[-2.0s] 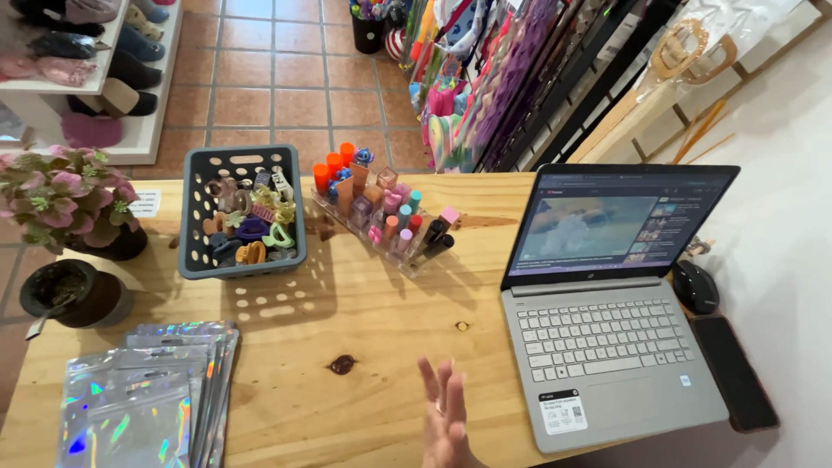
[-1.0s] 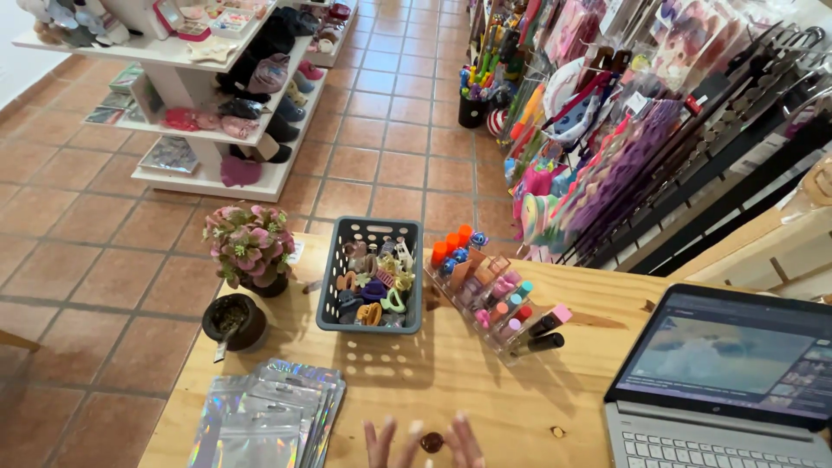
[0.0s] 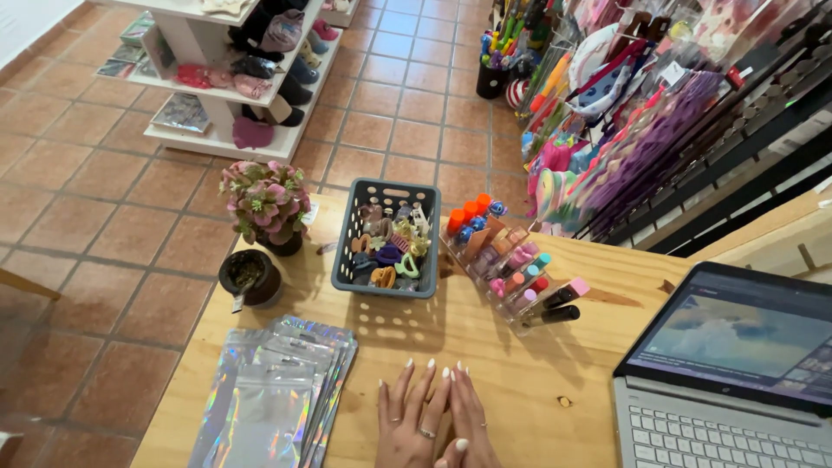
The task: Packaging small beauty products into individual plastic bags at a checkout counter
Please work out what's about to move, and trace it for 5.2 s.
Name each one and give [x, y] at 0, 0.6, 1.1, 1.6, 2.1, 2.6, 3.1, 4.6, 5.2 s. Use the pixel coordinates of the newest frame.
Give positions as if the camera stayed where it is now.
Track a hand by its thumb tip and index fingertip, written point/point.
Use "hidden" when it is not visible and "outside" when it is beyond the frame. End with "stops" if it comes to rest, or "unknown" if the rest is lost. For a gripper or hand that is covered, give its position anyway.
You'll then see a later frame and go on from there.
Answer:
small holographic zip bag: [270, 416] [270, 416] [270, 416] [270, 416] [270, 416] [273, 403] [432, 398] [434, 434] [427, 442]
left hand: [464, 436]/[446, 378] [323, 440]/[259, 397] [319, 442]/[241, 383] [328, 441]/[244, 381] [329, 444]/[256, 382] [298, 433]/[239, 387] outside/[397, 372] [430, 388]/[429, 384] [427, 413]/[436, 407]
right hand: [453, 442]/[450, 377] [443, 457]/[452, 385] [435, 458]/[451, 387] [429, 455]/[447, 388] [396, 464]/[405, 392] [403, 459]/[411, 390] [443, 414]/[434, 401] [457, 410]/[454, 395] [454, 418]/[448, 418]

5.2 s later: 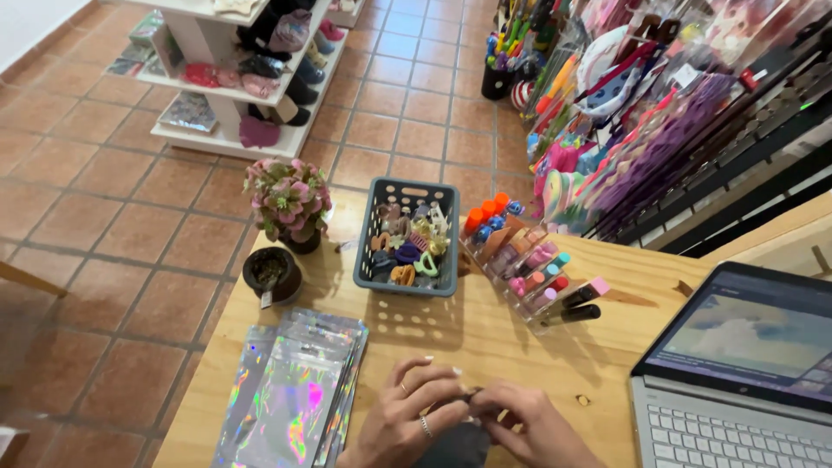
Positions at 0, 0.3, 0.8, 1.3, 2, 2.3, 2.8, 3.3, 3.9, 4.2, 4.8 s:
small holographic zip bag: [458, 439] [452, 457] [444, 429] [437, 413] [439, 410] [441, 410] stops
clear acrylic cosmetics organizer: [524, 268] [524, 268] [524, 268] [524, 268] [524, 268] [524, 269] [536, 287] stops
black mascara tube: [576, 315] [576, 315] [576, 315] [576, 315] [576, 315] [576, 315] [576, 315] [596, 327] [583, 315] [587, 317] hidden
left hand: [457, 411]/[465, 405] [461, 412]/[452, 410] [407, 378]/[409, 378] [398, 367]/[400, 372] [405, 370]/[407, 366] [406, 369]/[407, 371] [406, 370]/[407, 372] [407, 373]/[408, 376] [415, 374]/[417, 372] stops
right hand: [478, 417]/[472, 417] [469, 426]/[466, 418] [457, 457]/[456, 345] [508, 360]/[518, 331] [530, 331]/[538, 322] [532, 326]/[536, 318] [567, 349]/[565, 339] [616, 333]/[623, 318] [604, 327]/[608, 311] [593, 333]/[603, 302] [565, 335]/[583, 301]

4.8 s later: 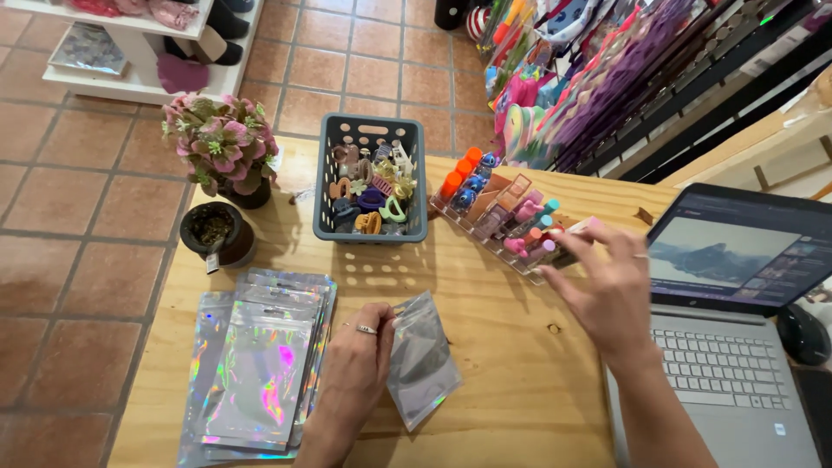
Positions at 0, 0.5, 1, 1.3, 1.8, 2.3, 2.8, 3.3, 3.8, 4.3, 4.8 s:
small holographic zip bag: [421, 360] [421, 362] [425, 366] [423, 367] [422, 367] [424, 372] [435, 393] [438, 396] [424, 391] [417, 385] [417, 385]
orange-capped lip tint: [449, 187] [449, 187] [449, 187] [449, 187] [449, 187] [454, 179] [439, 283] [423, 340] [429, 387] [428, 383] [425, 380]
left hand: [392, 321]/[391, 322] [393, 323]/[392, 323] [397, 327]/[398, 326] [397, 326]/[397, 326] [397, 325]/[396, 324] [396, 324]/[396, 326] [409, 339]/[411, 331] [412, 335]/[414, 328] [408, 334]/[411, 327] stops
right hand: [539, 268]/[556, 232] [519, 228]/[527, 220] [531, 215]/[536, 211] [524, 218]/[531, 206] [461, 185]/[463, 174] [450, 182]/[457, 161] [454, 267]/[441, 251] [423, 319]/[409, 300] [430, 366]/[423, 348] [432, 375]/[432, 355] [388, 210]/[372, 213]

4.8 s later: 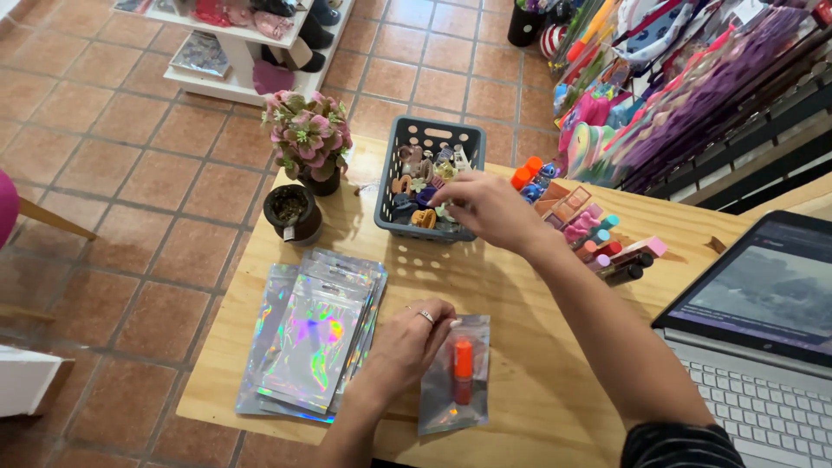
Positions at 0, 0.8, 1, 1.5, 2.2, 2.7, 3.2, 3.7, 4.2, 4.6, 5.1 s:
small holographic zip bag: [455, 374] [464, 369] [463, 368] [466, 376] [449, 376] [460, 390] [456, 392] [455, 391] [461, 386] [464, 396] [463, 388]
orange-capped lip tint: [463, 371] [469, 366] [468, 363] [470, 370] [454, 371] [468, 382] [462, 385] [458, 391] [466, 393] [472, 395] [474, 388]
amber hair claw clip: [424, 218] [476, 283] [474, 297] [467, 306] [471, 313] [487, 331] [476, 340] [470, 353] [478, 352] stops
left hand: [451, 323]/[450, 320] [460, 319]/[462, 312] [459, 319]/[462, 309] [462, 318]/[464, 307] [468, 323]/[468, 315] [487, 337]/[485, 331] [477, 331]/[475, 327] [476, 331]/[473, 329] [482, 377]/[467, 268] [475, 406]/[472, 294] [476, 393]/[467, 287]
right hand: [447, 205]/[431, 207] [483, 273]/[476, 267] [478, 291]/[469, 282] [470, 302]/[456, 291] [477, 320]/[471, 304] [492, 341]/[482, 321] [482, 338]/[473, 325] [473, 342]/[473, 335] [485, 340]/[480, 331] [487, 348]/[477, 337] [487, 344]/[475, 336]

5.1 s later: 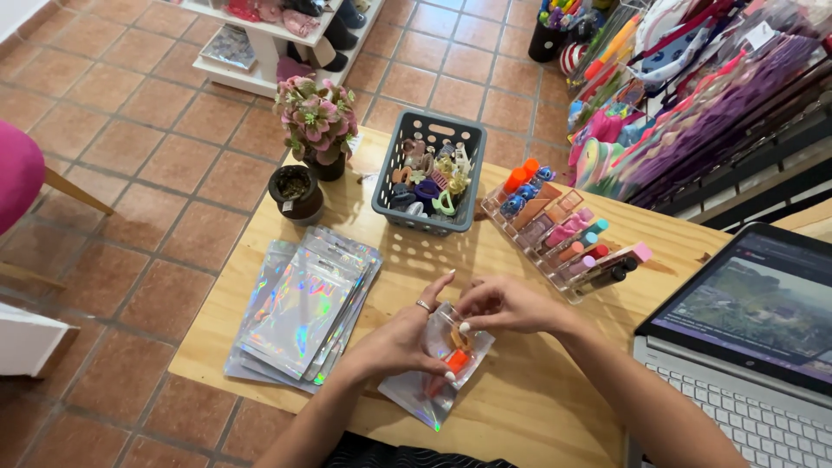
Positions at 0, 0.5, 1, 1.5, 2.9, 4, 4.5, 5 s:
small holographic zip bag: [438, 368] [440, 353] [435, 341] [433, 345] [432, 342] [456, 320] [452, 322] [477, 317]
orange-capped lip tint: [449, 369] [449, 356] [446, 346] [445, 345] [439, 349] [469, 326] [463, 330] [482, 326]
amber hair claw clip: [459, 339] [460, 320] [450, 307] [442, 317] [436, 323] [453, 323] [447, 330] [462, 323]
left hand: [450, 374]/[451, 273] [448, 355]/[446, 259] [448, 341]/[434, 256] [437, 302]/[443, 270] [429, 290]/[444, 266] [455, 307]/[449, 282] [453, 311]/[444, 280] [469, 348]/[459, 291]
right hand: [465, 328]/[455, 321] [465, 307]/[466, 300] [460, 296]/[460, 295] [448, 317]/[449, 296] [452, 331]/[441, 310] [483, 337]/[486, 309] [468, 320]/[467, 300] [489, 304]/[485, 300]

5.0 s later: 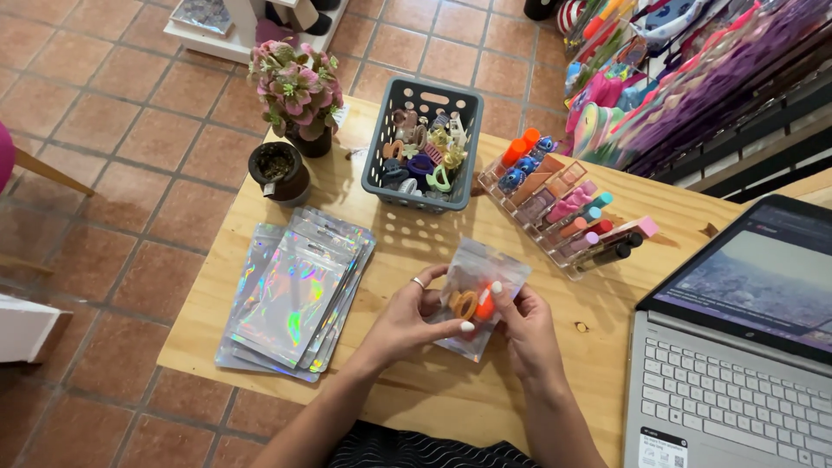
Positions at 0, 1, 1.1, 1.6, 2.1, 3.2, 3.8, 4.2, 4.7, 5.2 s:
small holographic zip bag: [478, 298] [466, 308] [464, 313] [472, 302] [466, 304] [462, 305] [459, 313] [461, 311] [466, 303] [461, 300]
orange-capped lip tint: [484, 307] [473, 323] [474, 327] [482, 313] [476, 315] [472, 318] [472, 321] [473, 321] [478, 314] [472, 313]
amber hair claw clip: [463, 304] [452, 321] [454, 326] [463, 314] [458, 314] [453, 317] [451, 323] [453, 323] [457, 312] [454, 313]
left hand: [470, 329]/[458, 270] [472, 295]/[459, 309] [467, 288]/[466, 281] [478, 267]/[473, 266] [473, 266]/[464, 271] [465, 267]/[456, 269] [472, 276]/[466, 273] [476, 277]/[473, 277] [459, 265]/[456, 265] [449, 262]/[448, 265]
right hand: [490, 284]/[486, 279] [494, 285]/[479, 287] [492, 283]/[478, 285] [485, 269]/[482, 268] [471, 264]/[473, 267] [463, 266]/[463, 271] [470, 272]/[467, 271] [468, 270]/[467, 273] [490, 263]/[485, 265] [492, 264]/[490, 272]

